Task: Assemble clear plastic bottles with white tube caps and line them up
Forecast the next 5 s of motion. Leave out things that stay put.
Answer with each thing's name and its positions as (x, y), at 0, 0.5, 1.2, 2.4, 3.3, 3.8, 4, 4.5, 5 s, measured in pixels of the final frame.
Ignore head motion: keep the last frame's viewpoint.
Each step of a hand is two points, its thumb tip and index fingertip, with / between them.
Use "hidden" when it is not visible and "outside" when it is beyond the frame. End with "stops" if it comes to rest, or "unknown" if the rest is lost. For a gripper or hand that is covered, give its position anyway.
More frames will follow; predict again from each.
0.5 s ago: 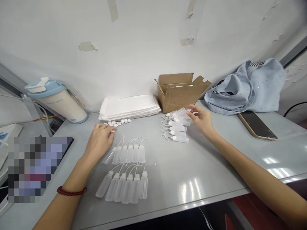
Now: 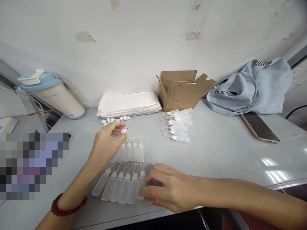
clear plastic bottle with tether: (141, 185) (146, 183) (158, 182) (163, 172) (164, 165) (164, 159) stops
white needle-tip cap: (124, 131) (130, 134) (133, 135) (136, 137) (153, 153) (153, 153) (154, 156) stops
left hand: (125, 133)/(125, 127) (131, 136)/(131, 130) (134, 138)/(134, 134) (136, 139)/(136, 136) (155, 155)/(151, 150) (154, 156)/(153, 153) (154, 159)/(155, 155) (157, 154)/(157, 160) (156, 155)/(155, 164)
right hand: (148, 207)/(139, 195) (148, 213)/(143, 191) (155, 186)/(159, 178) (161, 175)/(161, 166) (163, 165)/(163, 157) (162, 154)/(159, 154) (163, 150)/(161, 151) stops

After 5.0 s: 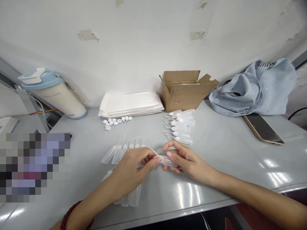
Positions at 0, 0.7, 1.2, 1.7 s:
left hand: (160, 157)/(158, 166) (160, 163)/(165, 164) (159, 155)/(154, 171) (161, 162)/(155, 172)

